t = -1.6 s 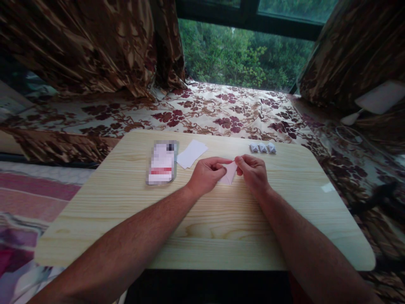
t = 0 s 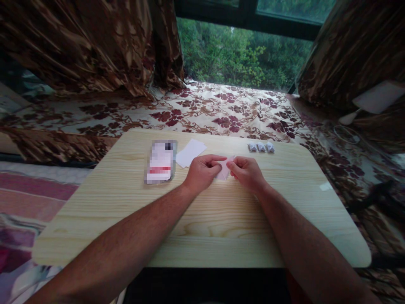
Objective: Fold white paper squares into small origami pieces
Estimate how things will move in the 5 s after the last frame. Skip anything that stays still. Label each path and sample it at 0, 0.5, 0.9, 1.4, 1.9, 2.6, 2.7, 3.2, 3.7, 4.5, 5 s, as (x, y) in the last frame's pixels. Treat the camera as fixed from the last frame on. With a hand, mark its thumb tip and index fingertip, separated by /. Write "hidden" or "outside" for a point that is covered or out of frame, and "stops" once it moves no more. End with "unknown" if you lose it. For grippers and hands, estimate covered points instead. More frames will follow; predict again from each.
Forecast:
right hand: (227, 163)/(232, 173) (225, 166)/(231, 179) (224, 166)/(231, 181) (223, 170)/(230, 183) (222, 169)/(228, 182) (221, 172)/(223, 185) (221, 171)/(225, 185) (222, 168)/(226, 186) (223, 166)/(230, 185) (226, 164)/(232, 181) (228, 163)/(232, 176)

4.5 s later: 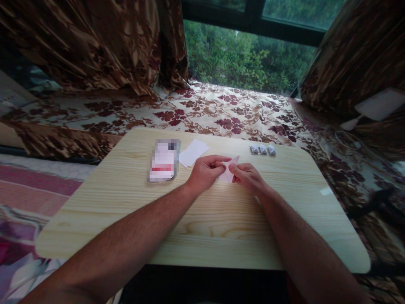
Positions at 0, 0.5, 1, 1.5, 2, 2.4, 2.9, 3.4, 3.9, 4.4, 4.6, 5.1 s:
right hand: (229, 165)/(233, 182) (231, 164)/(234, 177) (236, 165)/(240, 175) (236, 162)/(240, 173) (237, 163)/(239, 173) (235, 163)/(238, 174) (235, 161)/(237, 170) (231, 167)/(230, 169) (234, 170)/(228, 168) (235, 169)/(226, 169) (234, 169)/(227, 162) (229, 165)/(233, 171)

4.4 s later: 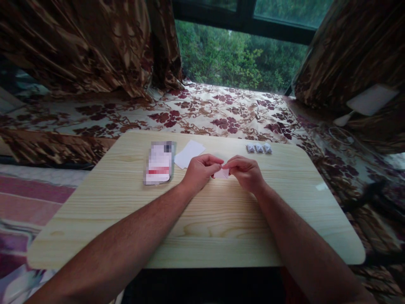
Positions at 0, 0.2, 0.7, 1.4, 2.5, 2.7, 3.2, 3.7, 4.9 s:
folded white origami paper: (221, 172) (222, 169) (222, 163) (221, 166) (221, 168) stops

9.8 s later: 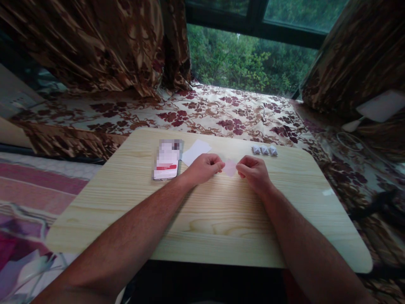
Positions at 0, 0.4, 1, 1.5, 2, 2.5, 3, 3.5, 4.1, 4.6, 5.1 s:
left hand: (226, 165)/(221, 171) (227, 163)/(222, 170) (229, 170)/(226, 174) (231, 171)/(227, 174) (231, 169)/(227, 172) (231, 169)/(227, 171) (232, 172)/(228, 173) (230, 168)/(224, 171) (228, 165)/(227, 158) stops
right hand: (237, 168)/(240, 171) (234, 166)/(237, 170) (231, 167)/(237, 169) (230, 169)/(237, 171) (229, 168)/(235, 170) (229, 168)/(234, 171) (230, 170)/(233, 173) (232, 168)/(236, 173) (233, 170)/(233, 158) (233, 169)/(232, 162) (235, 164)/(236, 159)

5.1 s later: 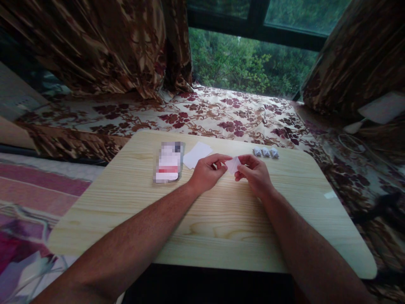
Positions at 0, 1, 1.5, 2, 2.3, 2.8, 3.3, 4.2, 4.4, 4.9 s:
folded white origami paper: (232, 165) (230, 168) (228, 169) (226, 169) (226, 170) (225, 169) (226, 164) (230, 169) stops
left hand: (227, 167)/(231, 159) (233, 173)/(234, 162) (230, 163)/(229, 157) (226, 161)/(229, 157) (227, 162)/(230, 159) (228, 161)/(228, 155) (233, 174)/(230, 156) (229, 168)/(231, 172) (230, 169)/(231, 165) (230, 165)/(230, 162)
right hand: (236, 166)/(237, 162) (232, 168)/(233, 165) (232, 168)/(233, 164) (229, 173)/(230, 165) (230, 173)/(230, 165) (229, 174)/(230, 166) (232, 170)/(231, 166) (233, 167)/(231, 163) (234, 167)/(233, 164) (238, 166)/(236, 163)

